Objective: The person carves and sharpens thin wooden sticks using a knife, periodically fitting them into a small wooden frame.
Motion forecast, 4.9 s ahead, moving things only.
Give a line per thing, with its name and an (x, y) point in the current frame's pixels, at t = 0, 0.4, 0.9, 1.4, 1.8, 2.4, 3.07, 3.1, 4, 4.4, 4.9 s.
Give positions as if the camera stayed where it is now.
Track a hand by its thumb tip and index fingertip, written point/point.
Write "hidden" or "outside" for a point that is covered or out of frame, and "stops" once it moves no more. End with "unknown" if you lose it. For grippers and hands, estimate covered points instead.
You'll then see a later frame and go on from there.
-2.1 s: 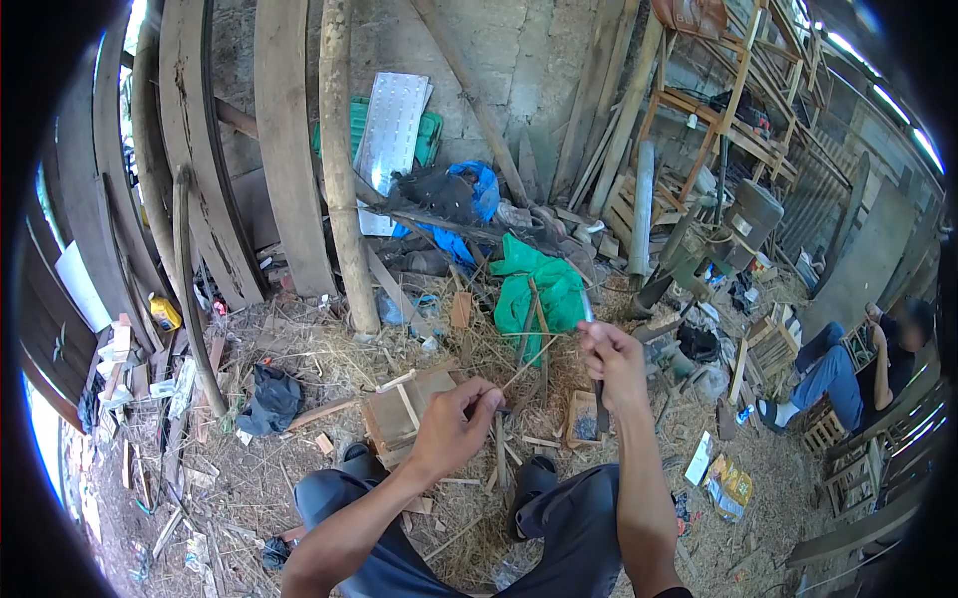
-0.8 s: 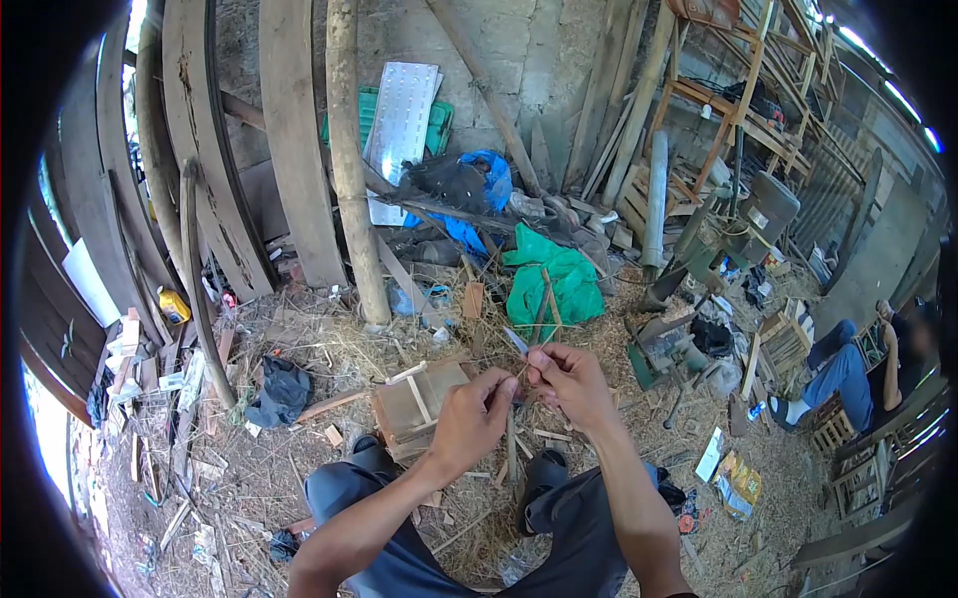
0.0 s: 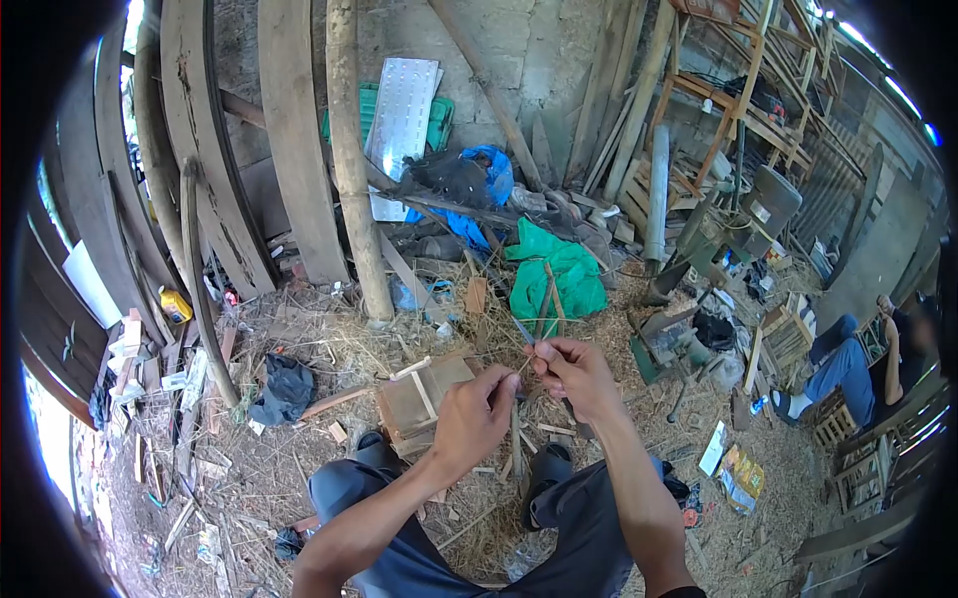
carving knife with dark handle: (549, 375) (601, 363) (602, 351) (561, 372) (580, 365) (565, 353) (603, 361) (607, 358) (548, 385) (569, 367) (587, 364)
thin wooden stick: (537, 353) (522, 349) (549, 359) (551, 350) (555, 352) (456, 281) (538, 342) (546, 348) (553, 332) (557, 341) (539, 326)
left hand: (511, 384)/(510, 387) (497, 382)/(500, 389) (518, 390)/(521, 404) (522, 385)/(518, 382) (523, 388)/(519, 387) (456, 325)/(465, 322) (482, 361)/(484, 359) (494, 374)/(494, 371) (518, 391)/(518, 390) (522, 395)/(521, 395) (507, 382)/(510, 385)
right hand: (539, 348)/(527, 352) (601, 326)/(584, 324) (600, 316)/(587, 317) (552, 345)/(537, 353) (565, 337)/(558, 347) (544, 345)/(549, 342) (592, 325)/(587, 331) (596, 323)/(591, 328) (535, 372)/(524, 379) (557, 353)/(544, 358) (574, 339)/(560, 340)

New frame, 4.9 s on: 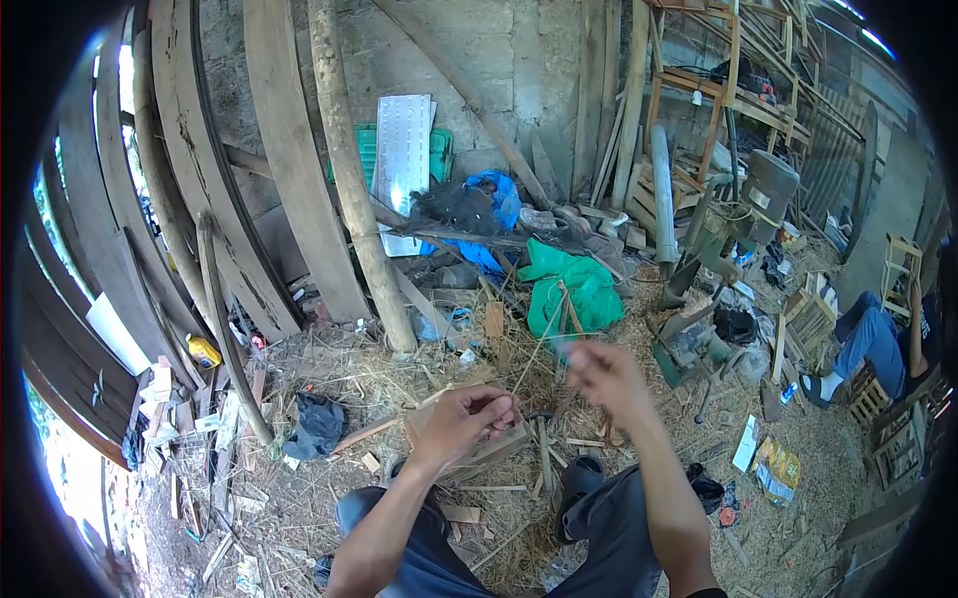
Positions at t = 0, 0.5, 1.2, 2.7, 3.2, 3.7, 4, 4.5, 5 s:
carving knife with dark handle: (590, 377) (542, 403) (632, 359) (600, 373) (607, 359) (545, 402) (570, 396) (603, 370) (603, 370)
thin wooden stick: (539, 345) (547, 344) (531, 372) (557, 380) (547, 368) (545, 348) (552, 359) (555, 375) (553, 376)
right hand: (574, 354)/(562, 356) (525, 392)/(517, 401) (627, 316)/(616, 332) (587, 345)/(579, 357) (595, 331)/(588, 347) (526, 390)/(516, 391) (551, 364)/(539, 373) (595, 336)/(582, 342) (594, 336)/(579, 340)

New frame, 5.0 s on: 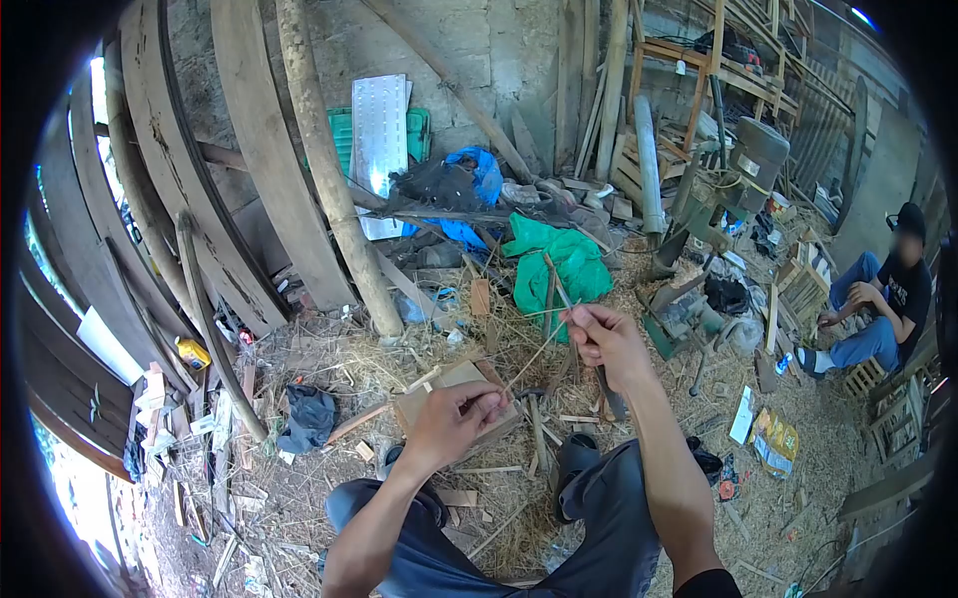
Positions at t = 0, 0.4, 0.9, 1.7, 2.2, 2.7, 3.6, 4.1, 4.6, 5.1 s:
carving knife with dark handle: (590, 347) (547, 380) (599, 344) (542, 364) (542, 376) (586, 357) (538, 380) (576, 367) (605, 354) (587, 363)
thin wooden stick: (536, 356) (539, 335) (543, 360) (467, 328) (464, 351) (506, 343) (526, 332) (545, 350) (513, 343) (544, 356)
left hand: (497, 396)/(499, 403) (498, 387)/(500, 389) (503, 401)/(505, 405) (490, 364)/(493, 362) (454, 345)/(456, 343) (448, 359)/(445, 345) (499, 394)/(498, 379) (505, 400)/(508, 388) (484, 392)/(485, 381) (505, 406)/(509, 396)
right hand: (578, 311)/(562, 316) (524, 354)/(511, 358) (584, 313)/(574, 325) (525, 350)/(516, 352) (510, 375)/(521, 372) (568, 317)/(560, 330) (516, 361)/(502, 364) (557, 335)/(546, 344) (591, 315)/(578, 313) (569, 324)/(556, 336)

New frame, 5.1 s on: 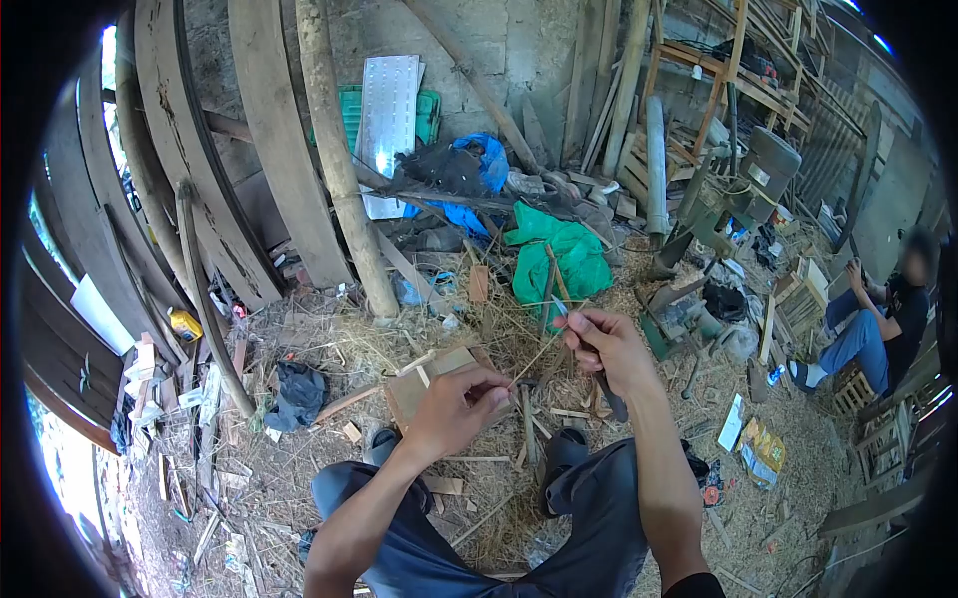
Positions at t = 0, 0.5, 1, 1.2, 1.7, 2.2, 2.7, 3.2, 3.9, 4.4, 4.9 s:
carving knife with dark handle: (590, 356) (595, 353) (552, 369) (555, 366) (558, 358) (539, 373) (551, 371) (629, 340) (545, 379) (577, 357) (559, 364)
thin wooden stick: (546, 345) (546, 352) (542, 331) (543, 329) (529, 332) (532, 329) (539, 330) (525, 340) (537, 333) (536, 347) (533, 333)
left hand: (503, 394)/(508, 385) (510, 397)/(515, 394) (506, 383)/(513, 383) (504, 382)/(509, 381) (490, 382)/(497, 382) (496, 375)/(503, 378) (496, 387)/(504, 380) (491, 392)/(494, 384) (505, 384)/(504, 374) (503, 389)/(504, 383) (494, 381)/(495, 373)
right hand: (575, 315)/(559, 326) (576, 319)/(561, 328) (533, 346)/(528, 361) (533, 344)/(527, 357) (541, 321)/(529, 332) (516, 351)/(504, 359) (534, 342)/(521, 350) (625, 290)/(611, 295) (520, 356)/(511, 367) (558, 320)/(548, 329) (540, 330)/(525, 334)

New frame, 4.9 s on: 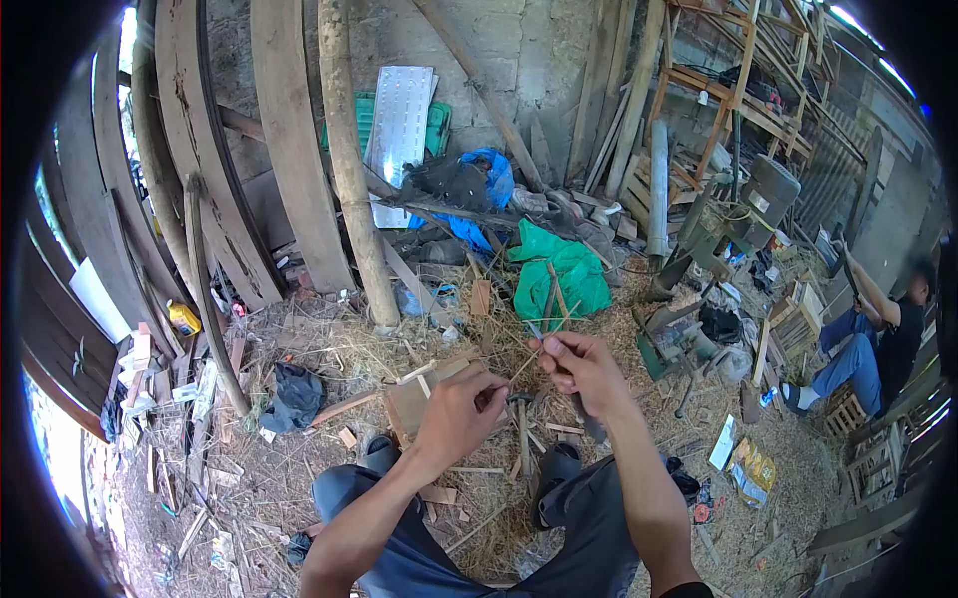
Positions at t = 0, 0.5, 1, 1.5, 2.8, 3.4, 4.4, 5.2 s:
carving knife with dark handle: (564, 377) (633, 353) (566, 379) (604, 368) (575, 373) (633, 354) (617, 356) (598, 365)
thin wooden stick: (542, 347) (549, 364) (544, 345) (536, 353) (542, 350) (552, 364) (544, 353) (506, 298)
left hand: (503, 391)/(504, 383) (501, 406)/(503, 402) (504, 393)/(508, 388) (497, 394)/(500, 387) (506, 394)/(505, 387) (508, 406)/(506, 401) (500, 396)/(499, 391) (510, 363)/(513, 361)
right hand: (549, 344)/(534, 348) (626, 309)/(613, 313) (546, 344)/(533, 349) (601, 321)/(584, 317) (558, 335)/(543, 342) (624, 308)/(614, 313) (616, 313)/(599, 311) (571, 329)/(572, 334)

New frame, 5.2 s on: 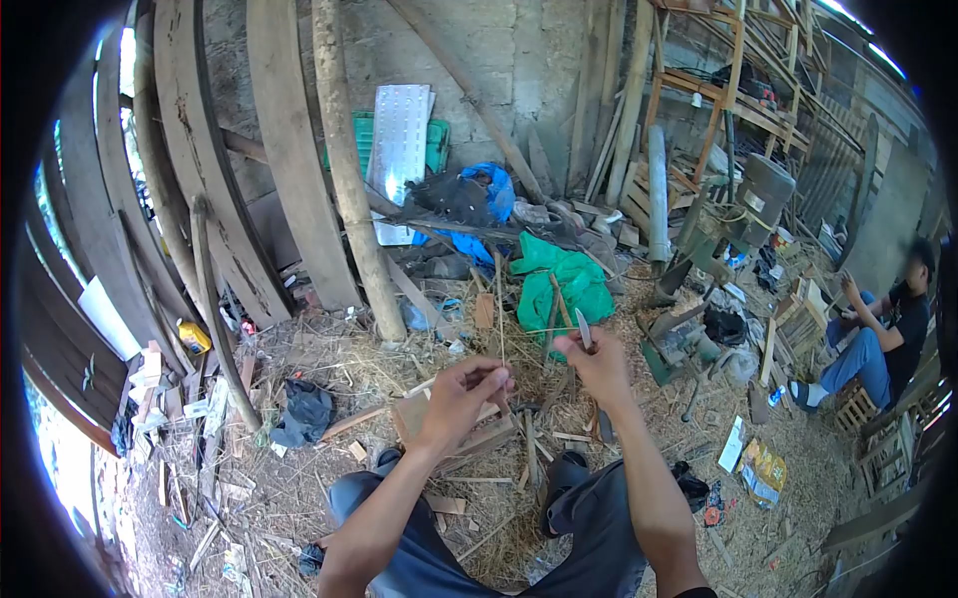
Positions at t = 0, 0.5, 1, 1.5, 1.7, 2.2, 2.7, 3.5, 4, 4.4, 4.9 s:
carving knife with dark handle: (594, 372) (539, 380) (585, 371) (557, 385) (560, 378) (553, 391) (554, 396) (558, 390) (566, 394) (566, 386) (613, 372)
thin wooden stick: (500, 311) (451, 336) (540, 367) (535, 340) (510, 333) (540, 352) (539, 353) (544, 357) (542, 361) (546, 358) (534, 369)
left hand: (506, 373)/(509, 371) (477, 359)/(482, 360) (505, 413)/(506, 408) (510, 401)/(508, 390) (498, 390)/(495, 376) (507, 404)/(506, 395) (508, 406)/(506, 397) (513, 408)/(511, 398) (517, 410)/(517, 405) (514, 409)/(513, 402) (506, 418)/(503, 412)
right hand: (566, 339)/(568, 343) (509, 378)/(513, 373) (570, 332)/(563, 333) (542, 362)/(530, 348) (539, 361)/(530, 346) (532, 369)/(521, 378) (541, 361)/(529, 365) (536, 368)/(532, 374) (544, 362)/(535, 370) (543, 360)/(534, 369) (612, 320)/(596, 332)

